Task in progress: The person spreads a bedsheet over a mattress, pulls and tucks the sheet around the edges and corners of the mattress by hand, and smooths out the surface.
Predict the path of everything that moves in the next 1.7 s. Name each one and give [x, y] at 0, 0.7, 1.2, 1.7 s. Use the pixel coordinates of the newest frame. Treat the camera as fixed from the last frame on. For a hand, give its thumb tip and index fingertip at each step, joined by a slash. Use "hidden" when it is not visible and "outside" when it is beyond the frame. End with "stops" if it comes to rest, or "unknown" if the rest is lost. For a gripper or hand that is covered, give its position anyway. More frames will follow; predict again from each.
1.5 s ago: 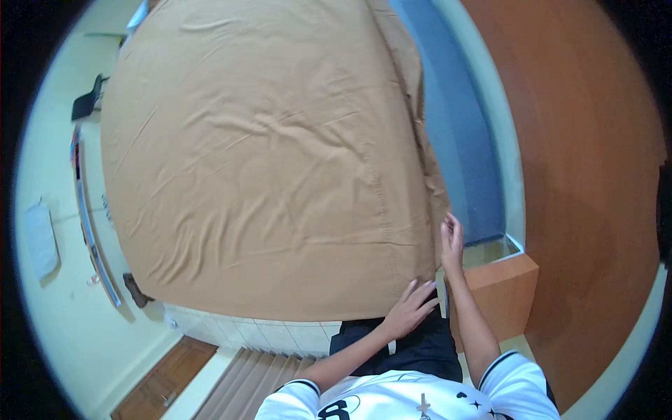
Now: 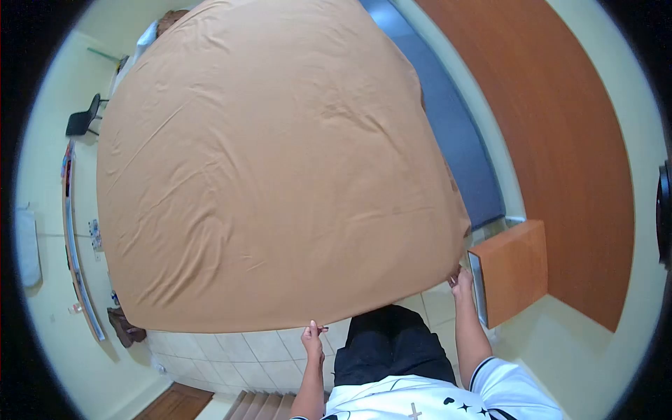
tan bedsheet: [268, 131] [224, 166] [224, 166] [182, 194]
left hand: [310, 321]/[321, 326] [295, 352]/[299, 352] [244, 346]/[248, 345] [209, 333]/[218, 337]
right hand: [460, 265]/[455, 265] [460, 328]/[460, 323] [428, 340]/[426, 338] [268, 335]/[274, 338]

